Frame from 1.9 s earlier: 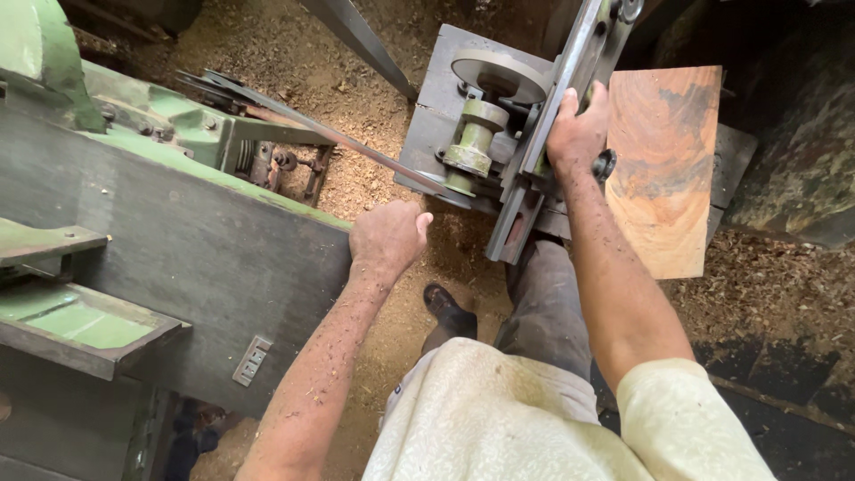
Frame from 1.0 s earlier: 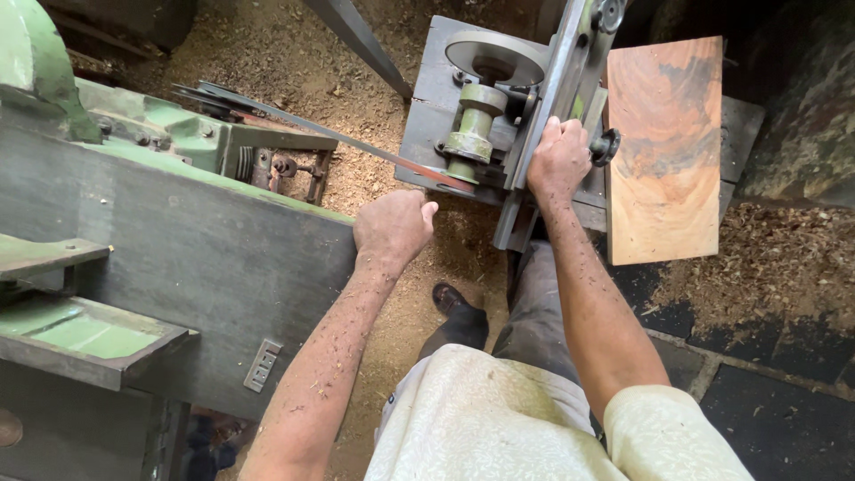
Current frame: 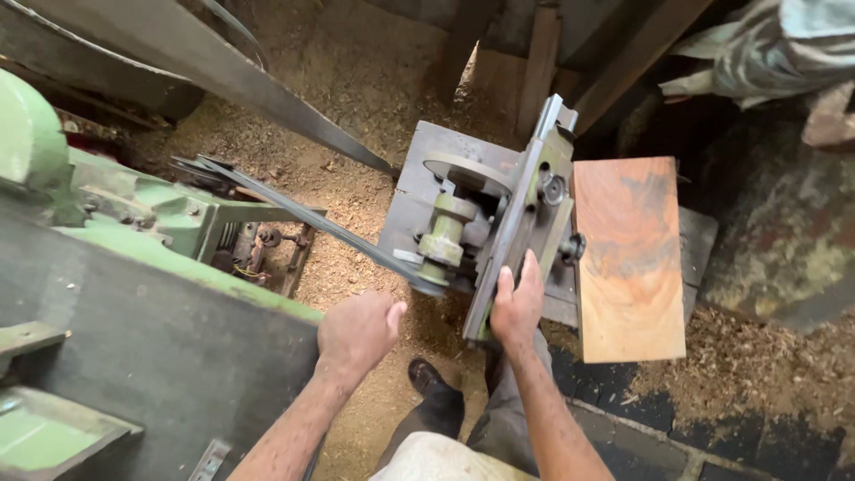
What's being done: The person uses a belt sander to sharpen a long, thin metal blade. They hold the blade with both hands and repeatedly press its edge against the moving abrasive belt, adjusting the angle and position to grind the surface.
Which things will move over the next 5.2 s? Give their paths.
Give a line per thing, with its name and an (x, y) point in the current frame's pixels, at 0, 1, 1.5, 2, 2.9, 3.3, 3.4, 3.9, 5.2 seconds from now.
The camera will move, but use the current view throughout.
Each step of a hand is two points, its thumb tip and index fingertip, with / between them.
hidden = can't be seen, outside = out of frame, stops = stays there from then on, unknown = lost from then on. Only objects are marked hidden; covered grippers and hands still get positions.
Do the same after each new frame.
green metal sliding blade carriage with clamp knobs: (529, 230) (535, 224) (539, 216) (543, 208) (549, 197) (550, 193) (550, 193) (554, 185) (544, 242)
left hand: (402, 307)/(385, 320) (400, 321)/(382, 331) (400, 324)/(379, 335) (399, 328)/(378, 337) (398, 332)/(379, 340) (399, 332)/(380, 341) (398, 332)/(380, 341) (405, 329)/(386, 339) (417, 322)/(398, 329)
right hand: (507, 271)/(531, 253) (516, 255)/(544, 234) (519, 248)/(546, 228) (522, 243)/(549, 222) (527, 231)/(555, 213) (530, 227)/(557, 210) (530, 225)/(557, 208) (533, 228)/(535, 237) (516, 288)/(522, 293)

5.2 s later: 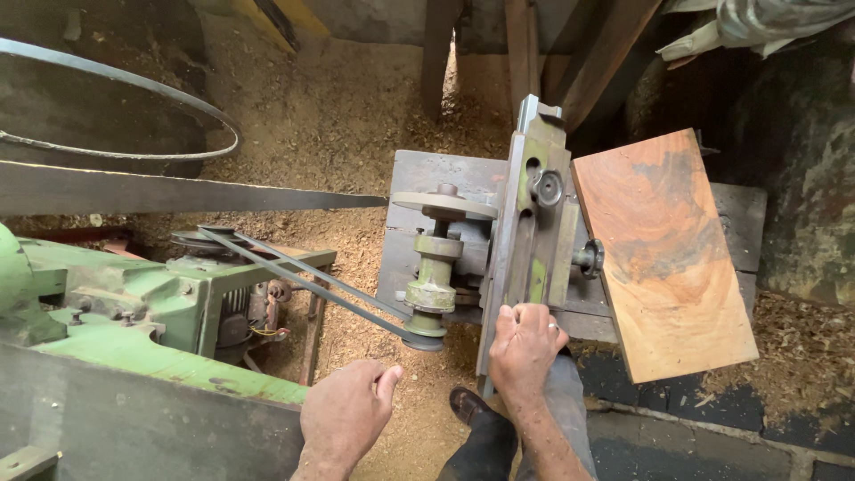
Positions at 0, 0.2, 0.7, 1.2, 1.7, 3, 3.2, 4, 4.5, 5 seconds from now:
green metal sliding blade carriage with clamp knobs: (529, 254) (523, 270) (521, 249) (523, 241) (527, 216) (522, 173) (522, 173) (512, 197) (511, 202) (509, 222)
left hand: (398, 372)/(381, 382) (396, 369)/(378, 379) (392, 372)/(375, 386) (392, 372)/(376, 385) (390, 373)/(373, 387) (373, 379)/(358, 388) (366, 377)/(360, 381) (370, 372)/(354, 373) stops
right hand: (503, 313)/(511, 316) (506, 317)/(512, 323) (505, 289)/(531, 261) (505, 276)/(531, 248) (508, 252)/(534, 226) (583, 237)/(582, 241) (527, 217)/(531, 218) (489, 239)/(499, 243) (487, 252)/(496, 257) (482, 274)/(494, 279)

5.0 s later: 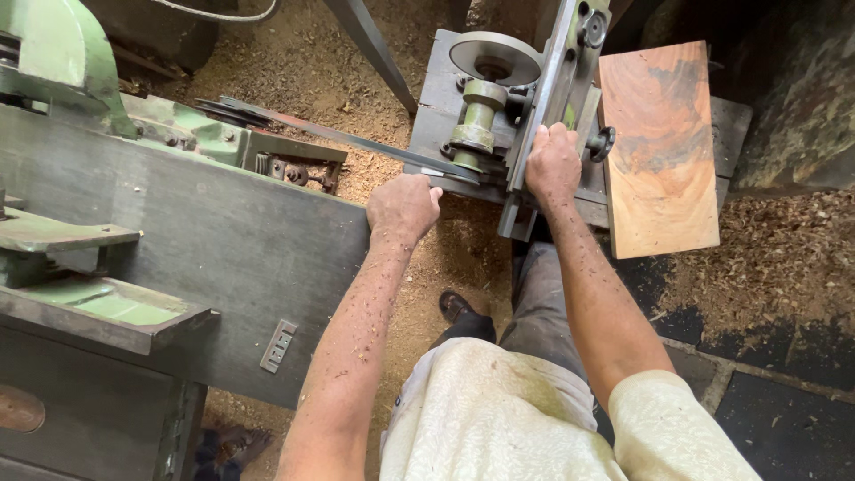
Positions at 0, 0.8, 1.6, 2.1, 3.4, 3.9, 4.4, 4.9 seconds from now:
green metal sliding blade carriage with clamp knobs: (562, 96) (555, 115) (569, 68) (573, 56) (559, 123) (560, 111) (560, 103) (562, 95)
right hand: (541, 126)/(547, 138) (540, 146)/(540, 160) (564, 86)/(564, 100) (566, 78)/(566, 95) (544, 150)/(562, 140) (547, 137)/(567, 128) (549, 129)/(568, 121) (552, 119)/(566, 110)

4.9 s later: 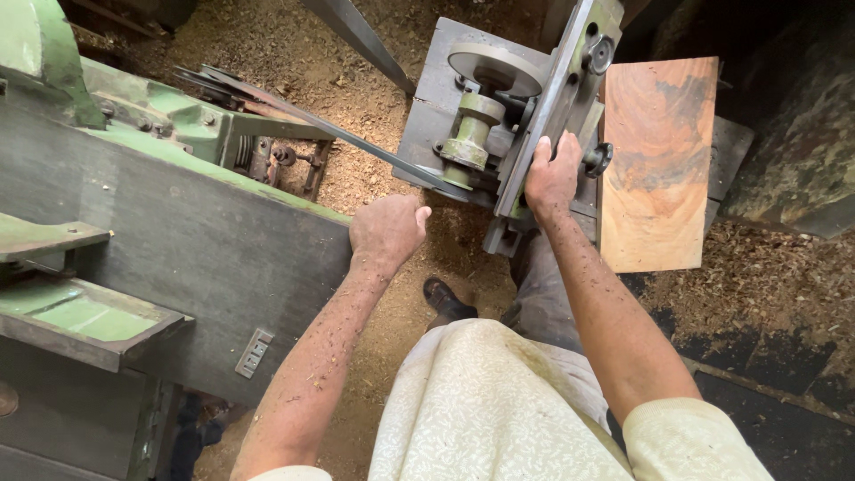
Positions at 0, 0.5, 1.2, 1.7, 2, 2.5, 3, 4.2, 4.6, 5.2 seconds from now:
green metal sliding blade carriage with clamp knobs: (561, 110) (566, 101) (571, 91) (577, 81) (577, 75) (583, 66) (567, 95) (530, 218) (530, 220) (529, 204)
left hand: (428, 210)/(411, 217) (429, 210)/(411, 217) (430, 211)/(411, 218) (430, 212)/(411, 221) (430, 211)/(411, 220) (428, 209)/(411, 216) (426, 208)/(407, 213) (435, 207)/(414, 217) (434, 204)/(417, 212) (429, 193)/(409, 207)
right hand: (547, 140)/(563, 129) (552, 129)/(562, 118) (559, 114)/(566, 107) (564, 105)/(571, 99) (566, 97)/(570, 92) (568, 89)/(573, 103) (549, 127)/(552, 141) (502, 268)/(503, 280) (581, 207)/(591, 211) (545, 134)/(548, 152)

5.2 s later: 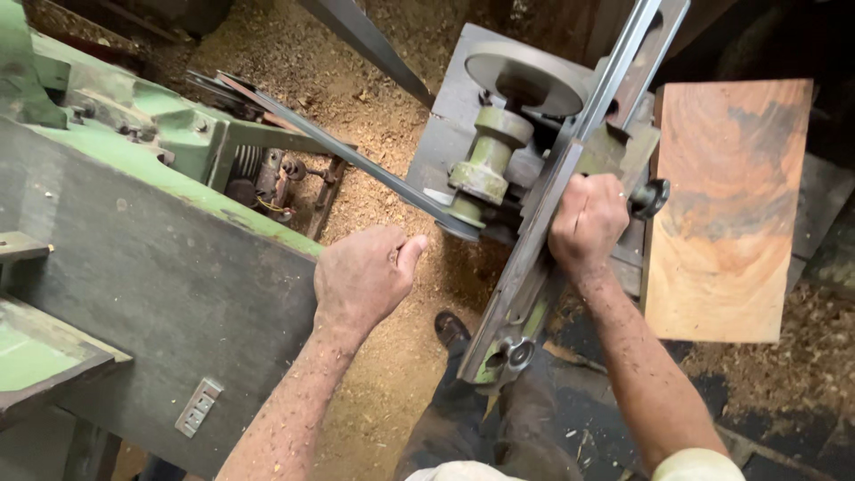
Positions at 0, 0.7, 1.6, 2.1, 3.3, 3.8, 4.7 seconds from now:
green metal sliding blade carriage with clamp knobs: (548, 261) (534, 258) (549, 231) (544, 220) stops
slotted steel planer blade: hidden hidden (456, 313) (375, 368) (281, 321) (272, 324) (272, 324)
slotted steel planer blade: (199, 406) (199, 406) (199, 406) (199, 406) (175, 446) outside (498, 362)
left hand: (422, 240)/(396, 254) (410, 229)/(393, 245) (460, 310)/(463, 304) (309, 414)/(330, 406) (182, 442)/(207, 415) outside/(186, 457) (489, 367)/(486, 346)
right hand: (576, 180)/(577, 201) (517, 263)/(527, 225) (485, 321)/(482, 289) (407, 373)/(404, 375) (310, 314)/(321, 311) (263, 400)/(257, 415) (492, 373)/(484, 352)

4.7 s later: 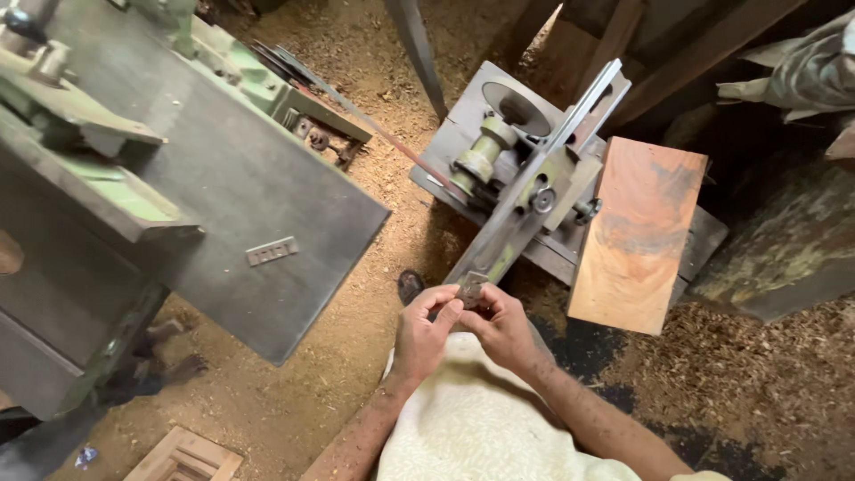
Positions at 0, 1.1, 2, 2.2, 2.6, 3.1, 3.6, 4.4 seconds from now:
green metal sliding blade carriage with clamp knobs: (514, 224) (527, 227) (534, 225) (531, 225) (532, 222) (525, 220) (521, 227) (527, 219)
slotted steel planer blade: (468, 290) (491, 239) (503, 225) (502, 225) (502, 227) (506, 218) stops
left hand: (457, 305)/(456, 294) (478, 248)/(473, 250) (503, 232)/(496, 239) (502, 232)/(497, 239) (498, 235)/(493, 235) (498, 231)/(495, 238) (496, 233)/(491, 230) (495, 232)/(491, 230)
right hand: (457, 313)/(454, 298) (518, 221)/(521, 233) (558, 213)/(563, 211) (554, 206)/(563, 192) (549, 214)/(561, 190) (523, 202)/(515, 195) (527, 198)/(518, 199) (564, 212)/(564, 221)

